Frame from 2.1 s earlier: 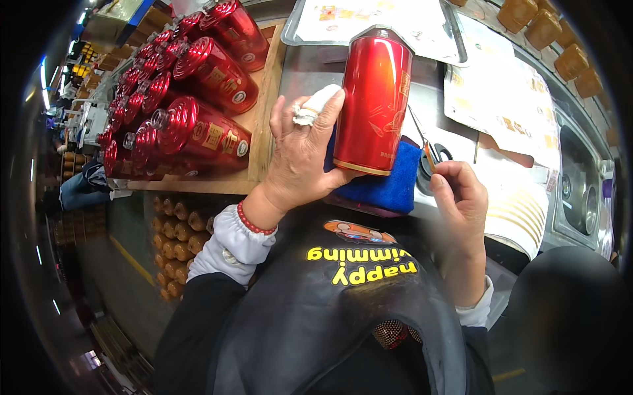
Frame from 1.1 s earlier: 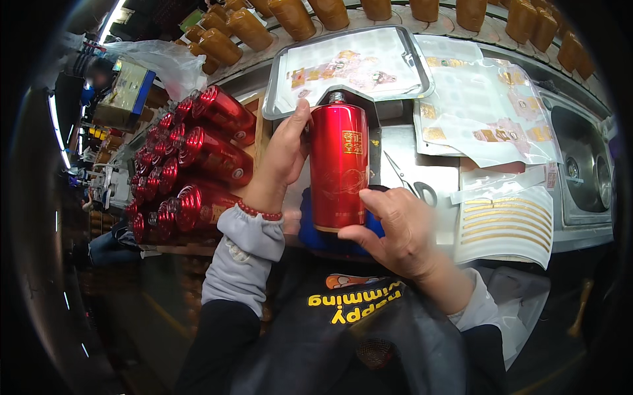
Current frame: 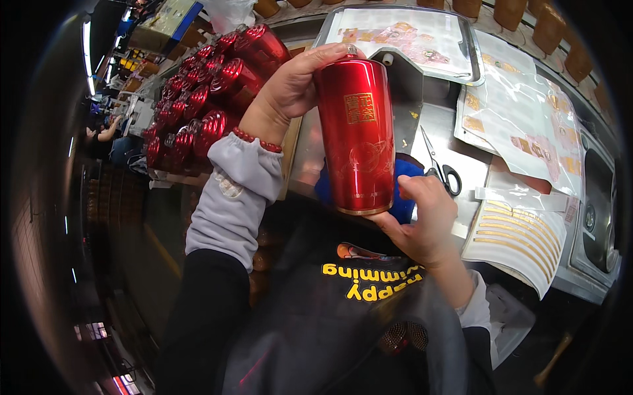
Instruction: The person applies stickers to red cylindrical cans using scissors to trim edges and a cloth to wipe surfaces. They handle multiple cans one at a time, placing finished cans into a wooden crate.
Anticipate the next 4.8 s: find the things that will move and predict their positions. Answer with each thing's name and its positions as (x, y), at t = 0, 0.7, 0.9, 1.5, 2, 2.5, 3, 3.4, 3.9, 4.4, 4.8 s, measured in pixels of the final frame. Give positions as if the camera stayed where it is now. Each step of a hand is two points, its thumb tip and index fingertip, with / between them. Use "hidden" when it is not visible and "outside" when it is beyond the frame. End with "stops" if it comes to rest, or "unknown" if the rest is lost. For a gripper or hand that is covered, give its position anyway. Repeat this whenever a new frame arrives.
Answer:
red bottle with gold lettering: (356, 133) (144, 176) (122, 184) (120, 207) (131, 205) (148, 186) (176, 156) (187, 151) (184, 153) (170, 147) (170, 147)
red bottle with gold lettering: hidden (174, 157) (174, 157) (174, 157) (177, 153) (171, 121) (166, 73) (187, 36) outside (364, 117) (385, 137)
right hand: (368, 213)/(399, 175) (380, 145)/(383, 142) (389, 135)/(385, 131) (136, 131)/(144, 121) (159, 139)/(164, 125) unknown

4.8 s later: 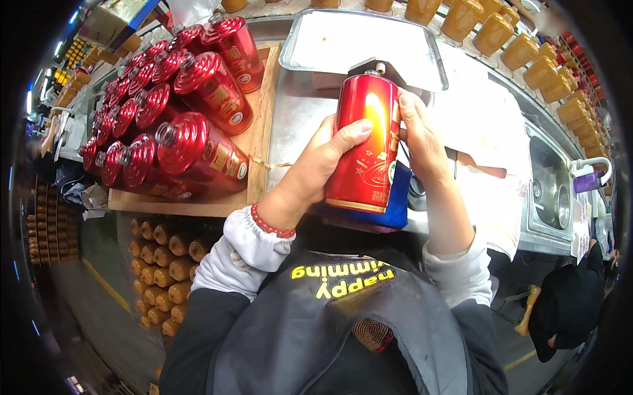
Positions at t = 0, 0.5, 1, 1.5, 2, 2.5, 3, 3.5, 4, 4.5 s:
red bottle with gold lettering: (365, 141) (370, 136) (362, 146) (360, 136) (364, 134) (363, 132) (371, 140) (373, 139) (372, 128) (372, 128)
translucent decal with gold character: hidden hidden hidden hidden hidden hidden (399, 49) (376, 43) (367, 17) (367, 134)
left hand: (367, 121)/(374, 118) (373, 114)/(361, 97) (359, 125)/(360, 114) (340, 103)/(345, 93) (366, 209)/(330, 124) (365, 204)/(332, 123) (365, 199)/(338, 127) (366, 207)/(343, 131) (339, 142)/(309, 97) (344, 124)/(351, 118)
right hand: (404, 95)/(388, 92) (411, 114)/(409, 96) (400, 125)/(399, 104) (400, 135)/(402, 98) (406, 168)/(402, 147) (465, 131)/(463, 122) (399, 44)/(396, 43) (379, 42)/(384, 40) (377, 15)/(380, 17) (383, 133)/(385, 128)

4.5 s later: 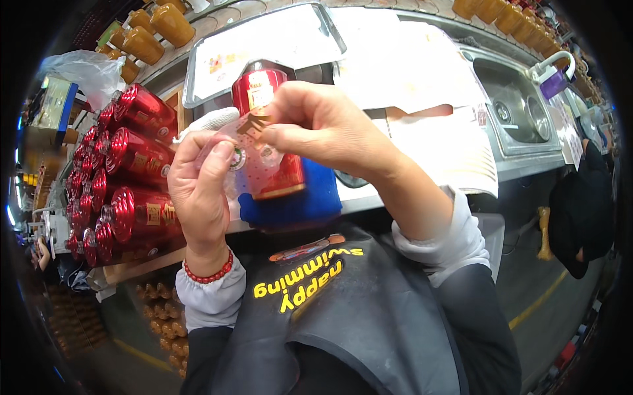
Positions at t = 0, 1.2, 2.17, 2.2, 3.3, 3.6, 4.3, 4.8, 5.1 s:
black-handled scissors: hidden (339, 148) (345, 128) (344, 128) (334, 192) (330, 193) (323, 189) (321, 193) (324, 194)
translucent decal with gold character: (247, 146) (245, 166) (224, 164) (221, 164) (242, 161) (244, 166) (239, 158) (247, 165) (247, 160)
left hand: (219, 149)/(225, 140) (232, 171)/(225, 153) (207, 162)/(203, 131) (206, 161)/(201, 131) (215, 146)/(228, 124) (220, 150)/(232, 130) (219, 150)/(228, 133) (225, 154)/(237, 136) (224, 156)/(233, 137)
right hand: (262, 137)/(266, 131) (341, 164)/(347, 156) (357, 146)/(368, 139) (357, 145)/(366, 138) (364, 234)/(372, 190) (355, 230)/(363, 190) (349, 224)/(360, 192) (345, 229)/(357, 195) (349, 225)/(360, 195)

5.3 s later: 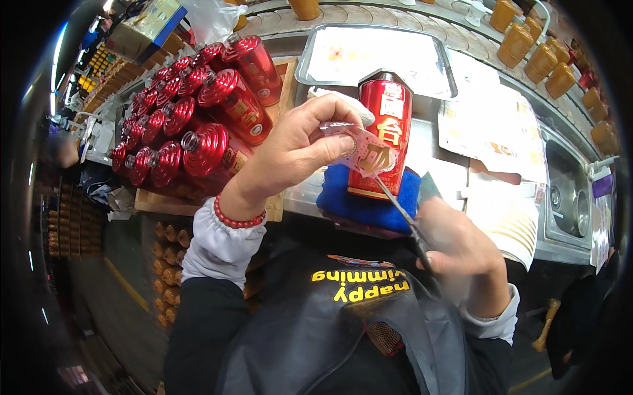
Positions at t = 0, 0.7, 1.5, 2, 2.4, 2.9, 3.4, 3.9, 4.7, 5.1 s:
black-handled scissors: (410, 223) (387, 222) (382, 210) (380, 210) (380, 208) (379, 208) (379, 206) (377, 203) (426, 179) (426, 185)
translucent decal with gold character: (366, 154) (362, 141) (375, 157) (373, 160) (376, 162) (377, 158) (382, 161) (374, 167) (352, 149) (364, 165)
left hand: (350, 141)/(359, 126) (341, 137)/(339, 115) (355, 152)/(345, 125) (356, 159)/(348, 134) (358, 163)/(358, 144) (349, 141)/(360, 141) (353, 146)/(364, 145) (341, 137)/(357, 141) (302, 122)/(317, 124) (308, 119)/(328, 126)
right hand: (419, 262)/(431, 236) (386, 255)/(398, 239) (378, 246)/(393, 229) (374, 244)/(390, 229) (376, 243)/(390, 230) (377, 243)/(389, 230) (375, 242)/(387, 229) (373, 238)/(388, 230) (433, 195)/(446, 193) (390, 160)/(383, 155)

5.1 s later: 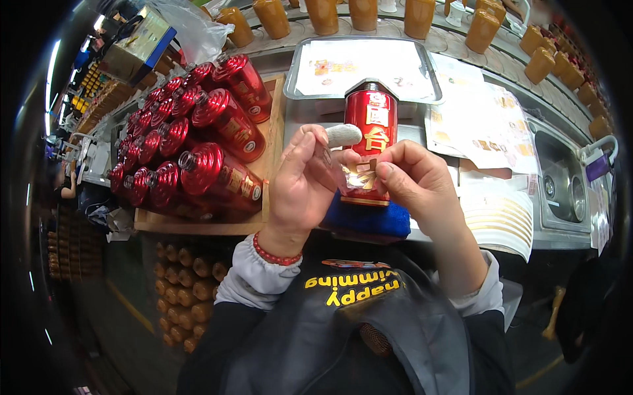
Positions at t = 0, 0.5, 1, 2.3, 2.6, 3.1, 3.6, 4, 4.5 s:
translucent decal with gold character: (354, 174) (376, 152) (360, 105) (314, 110) (299, 105) (306, 114) (321, 102) (402, 59) (494, 105)
pink decal offcut with green seal: hidden hidden hidden (324, 163) (330, 167) (394, 55) hidden hidden hidden
left hand: (299, 133)/(318, 139) (319, 133)/(329, 129) (360, 104)/(368, 100) (300, 113)/(310, 107) (294, 106)/(302, 104) (294, 120)/(307, 106) (304, 111)/(315, 94) (317, 128)/(328, 108) (370, 226)/(332, 149)
right hand: (379, 167)/(373, 162) (396, 151)/(394, 148) (356, 148)/(368, 116) (325, 138)/(331, 133) (331, 145)/(332, 139) (392, 37)/(392, 38) (332, 93)/(331, 86) (414, 59)/(409, 59) (491, 102)/(497, 98)

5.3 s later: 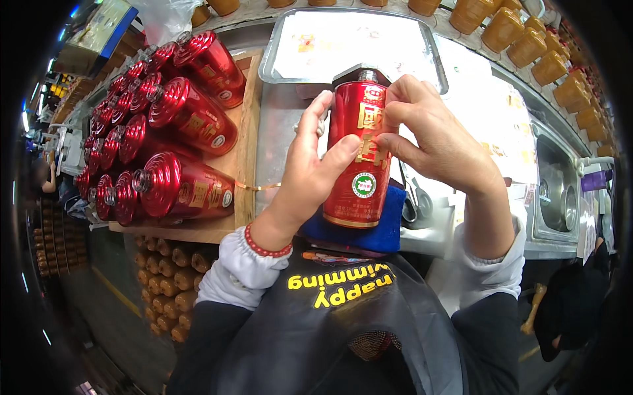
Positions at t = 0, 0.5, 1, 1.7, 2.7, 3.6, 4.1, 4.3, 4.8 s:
black-handled scissors: (409, 196) (409, 196) (409, 196) (409, 196) (409, 196) (409, 196) (407, 193) (414, 179) (425, 152)
translucent decal with gold character: (371, 151) (367, 152) (366, 155) (367, 152) (366, 152) (365, 153) (362, 150) stops
dark green flat scraper: (415, 214) (415, 214) (415, 214) (415, 214) (415, 214) (415, 214) (415, 214) (415, 214) (428, 193)
right hand: (380, 139)/(390, 126) (378, 146)/(394, 144) (377, 143)/(393, 145) (378, 146)/(395, 145) (378, 147)/(391, 143) (389, 143)/(395, 145) (406, 219)/(419, 180) (423, 203)/(430, 169) (428, 203)/(432, 183)

